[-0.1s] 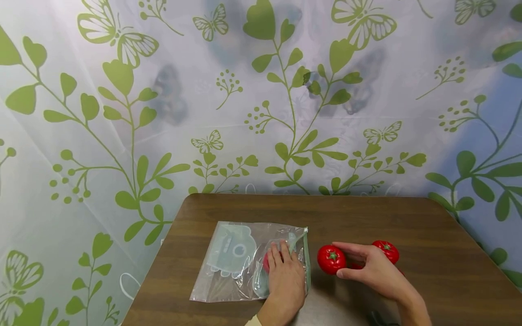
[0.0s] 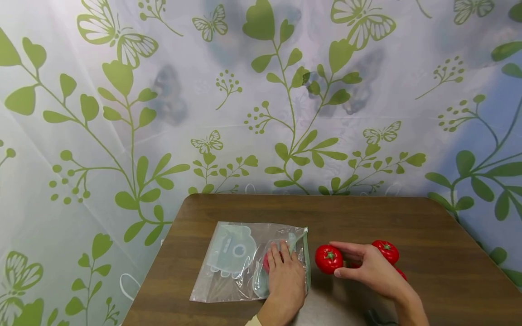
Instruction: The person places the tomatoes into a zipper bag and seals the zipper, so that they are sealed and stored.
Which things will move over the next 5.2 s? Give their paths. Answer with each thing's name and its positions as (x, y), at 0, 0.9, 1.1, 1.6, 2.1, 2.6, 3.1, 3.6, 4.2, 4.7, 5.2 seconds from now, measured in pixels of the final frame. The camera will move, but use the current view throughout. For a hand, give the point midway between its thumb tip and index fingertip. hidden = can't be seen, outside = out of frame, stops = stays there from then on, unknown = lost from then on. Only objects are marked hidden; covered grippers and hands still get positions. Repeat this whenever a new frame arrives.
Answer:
red tomato: (329, 259) (307, 268) (306, 268) (304, 268) (303, 267) (304, 267) hidden hidden hidden hidden hidden
red tomato: (268, 263) (268, 263) (268, 263) (268, 263) (266, 264) (266, 264) (263, 262) (258, 260) stops
right hand: (336, 258) (313, 266) (310, 269) (305, 269) (301, 269) (307, 270) (300, 270) (295, 269) (297, 268) (314, 262) (333, 262)

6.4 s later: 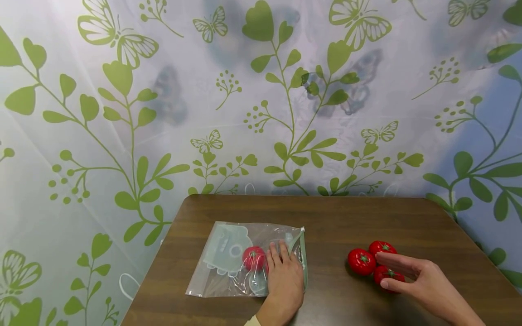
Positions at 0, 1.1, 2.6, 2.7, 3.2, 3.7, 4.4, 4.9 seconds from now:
red tomato: (389, 278) (389, 278) (386, 277) (386, 276) (387, 278) (391, 279) (370, 272) (354, 266)
right hand: (384, 269) (422, 278) (400, 279) (399, 279) (400, 281) (402, 281) (384, 272) (367, 266)

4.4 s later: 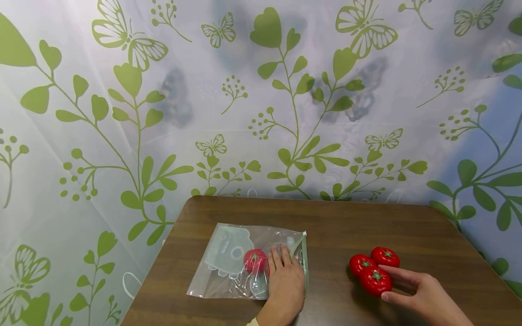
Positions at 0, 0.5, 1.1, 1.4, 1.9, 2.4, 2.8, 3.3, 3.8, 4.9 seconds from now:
red tomato: hidden hidden hidden hidden hidden hidden hidden (267, 269) (268, 270) (261, 278)
red tomato: (376, 281) (360, 274) (339, 266) (328, 262) (316, 262) (308, 266) (305, 267) (304, 265) (302, 263) hidden
right hand: (388, 281) (371, 274) (349, 266) (337, 263) (324, 261) (315, 266) (311, 267) (309, 267) (304, 266) (298, 268)

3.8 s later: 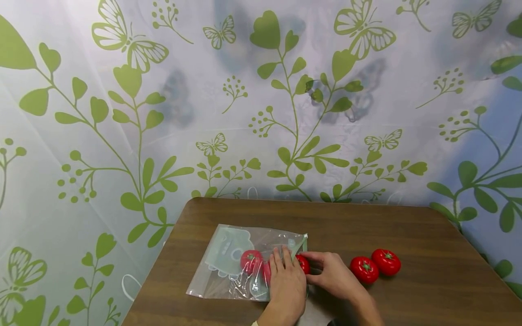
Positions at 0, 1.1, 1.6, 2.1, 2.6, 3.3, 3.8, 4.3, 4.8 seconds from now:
red tomato: (268, 272) (261, 279) (255, 282) stops
red tomato: (302, 264) hidden (269, 271) stops
right hand: (304, 267) (298, 270) (296, 271) (313, 271) (349, 268) (405, 274) (416, 278) (417, 273) (410, 268)

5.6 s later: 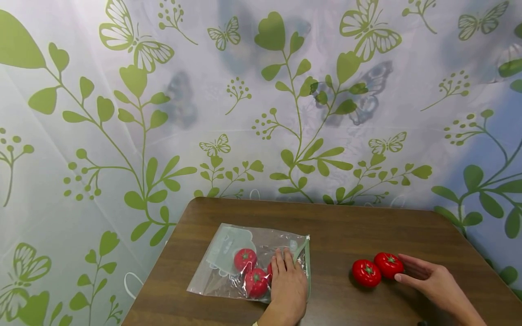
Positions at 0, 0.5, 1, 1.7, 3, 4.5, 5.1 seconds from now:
red tomato: (389, 266) (389, 266) (392, 264) (393, 264) (346, 263) (313, 264) (308, 265)
right hand: (404, 265) (401, 265) (404, 264) (405, 264) (356, 265) (320, 264) (314, 267)

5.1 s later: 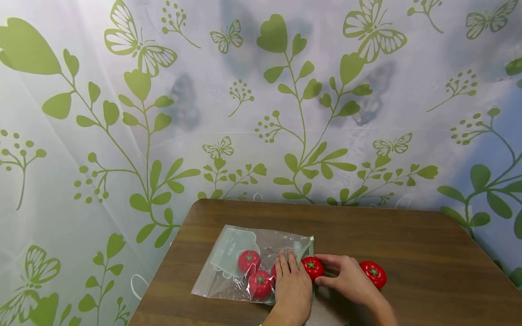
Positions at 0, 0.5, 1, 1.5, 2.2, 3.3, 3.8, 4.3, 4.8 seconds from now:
red tomato: (259, 285) (259, 285) (257, 285) (250, 287) (236, 274) stops
red tomato: (274, 273) (274, 273) (272, 273) (270, 272) (260, 264) stops
left hand: (307, 275) (308, 274) (307, 275) (306, 273) (304, 272) (299, 265) (298, 260) unknown
right hand: (318, 270) (314, 271) (311, 271) (306, 270) (301, 274) (324, 264) (346, 259) (370, 264) (387, 270)

